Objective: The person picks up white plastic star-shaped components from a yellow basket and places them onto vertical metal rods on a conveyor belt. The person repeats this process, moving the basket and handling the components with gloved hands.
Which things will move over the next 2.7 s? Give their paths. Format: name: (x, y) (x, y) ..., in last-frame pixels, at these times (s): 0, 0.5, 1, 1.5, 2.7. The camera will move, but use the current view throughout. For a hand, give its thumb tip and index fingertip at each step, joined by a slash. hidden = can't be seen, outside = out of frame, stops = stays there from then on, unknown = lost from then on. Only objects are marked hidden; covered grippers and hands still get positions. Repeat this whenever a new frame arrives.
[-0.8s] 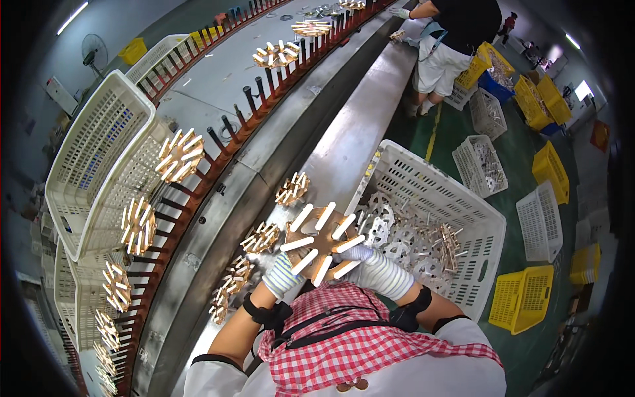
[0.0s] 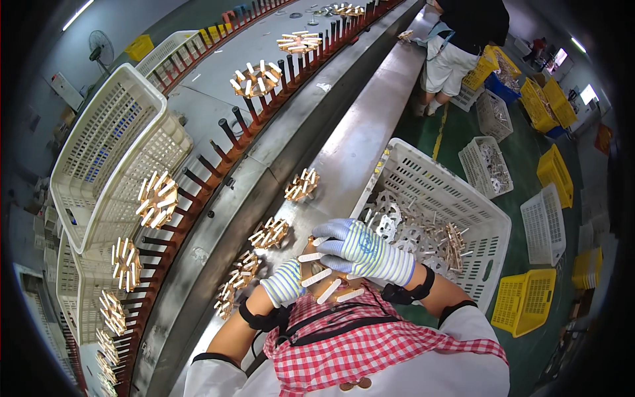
star-shaped disc with white sticks: (327, 270) (163, 167) (162, 191) (139, 232) (144, 286)
star-shaped disc with white sticks: hidden hidden hidden (375, 254) (348, 251)
left hand: (323, 286)/(334, 258) (197, 173)/(188, 170) (164, 194)/(162, 198) (151, 235)/(145, 240) (345, 277)/(345, 262)
right hand: (328, 264)/(325, 250) (384, 234)/(382, 218) (398, 239)/(399, 237) (374, 266)/(373, 261) (433, 255)/(435, 253)

